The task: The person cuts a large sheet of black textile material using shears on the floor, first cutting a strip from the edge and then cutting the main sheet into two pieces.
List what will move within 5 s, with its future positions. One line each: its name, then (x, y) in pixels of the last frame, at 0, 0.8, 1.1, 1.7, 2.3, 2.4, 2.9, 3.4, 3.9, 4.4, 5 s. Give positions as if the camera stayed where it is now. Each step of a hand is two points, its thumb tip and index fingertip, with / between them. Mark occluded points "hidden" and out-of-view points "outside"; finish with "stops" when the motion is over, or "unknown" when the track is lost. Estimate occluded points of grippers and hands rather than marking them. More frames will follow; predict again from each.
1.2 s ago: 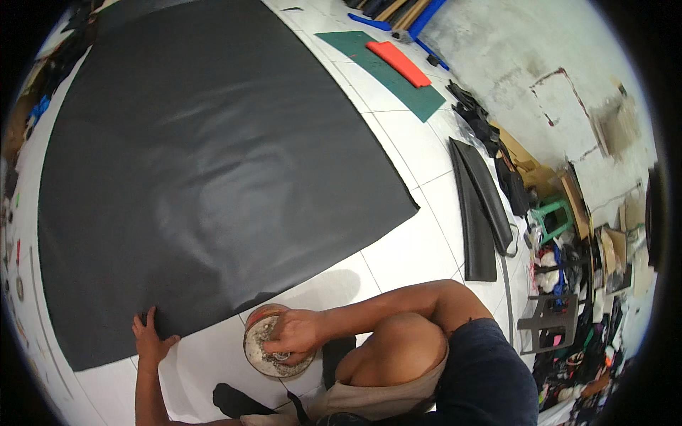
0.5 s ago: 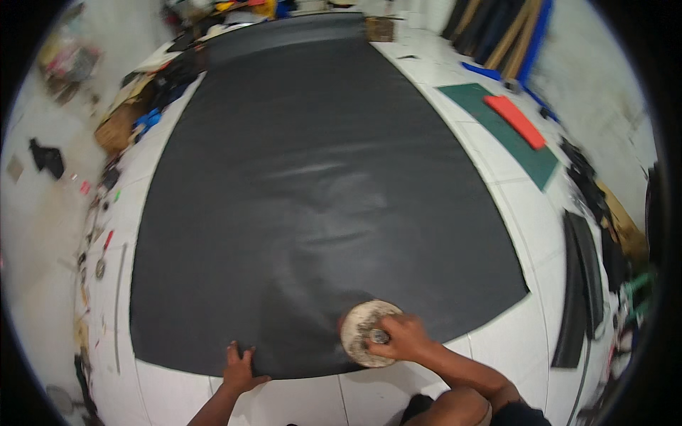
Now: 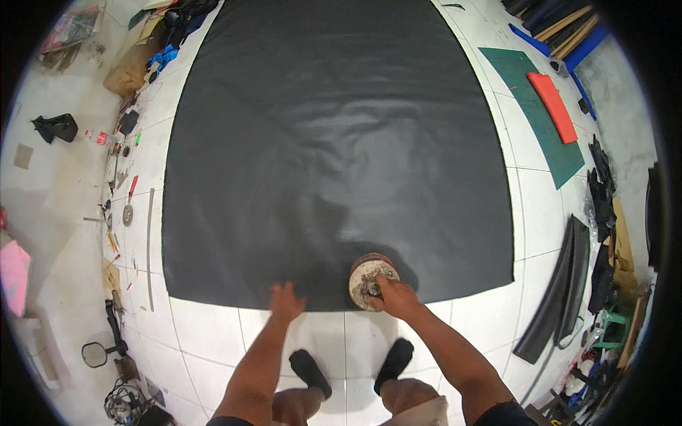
left hand: (308, 303)/(292, 286) (194, 355)/(189, 337) (574, 355)/(549, 335) unknown
right hand: (369, 299)/(378, 279) outside/(472, 424) (571, 362)/(565, 363) (621, 287)/(618, 293) (621, 138)/(620, 143) (604, 71)/(604, 75) (522, 19)/(520, 22) outside outside outside (129, 37)/(133, 38)

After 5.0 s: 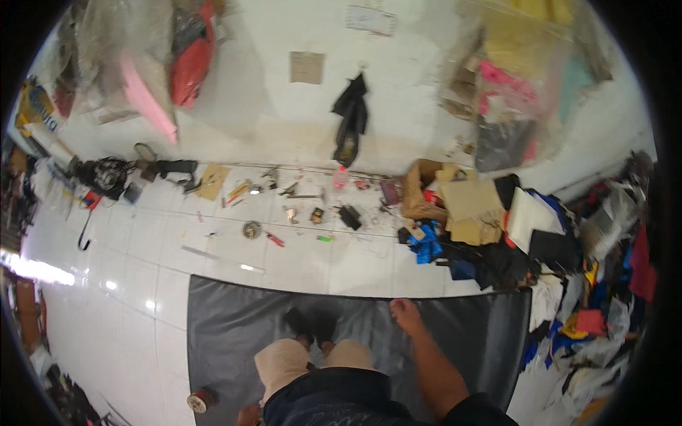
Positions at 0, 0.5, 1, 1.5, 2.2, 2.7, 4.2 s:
left hand: (263, 414)/(259, 411) (229, 311)/(228, 310) (257, 307)/(255, 308) (306, 275)/(301, 279) (367, 272)/(359, 273) (389, 267)/(379, 269) (366, 245)/(358, 239)
right hand: (393, 305)/(394, 304) (390, 321)/(394, 324) (396, 289)/(398, 293) (439, 270)/(440, 277) (432, 280)/(430, 282) (450, 278)/(449, 281) (370, 210)/(369, 207)

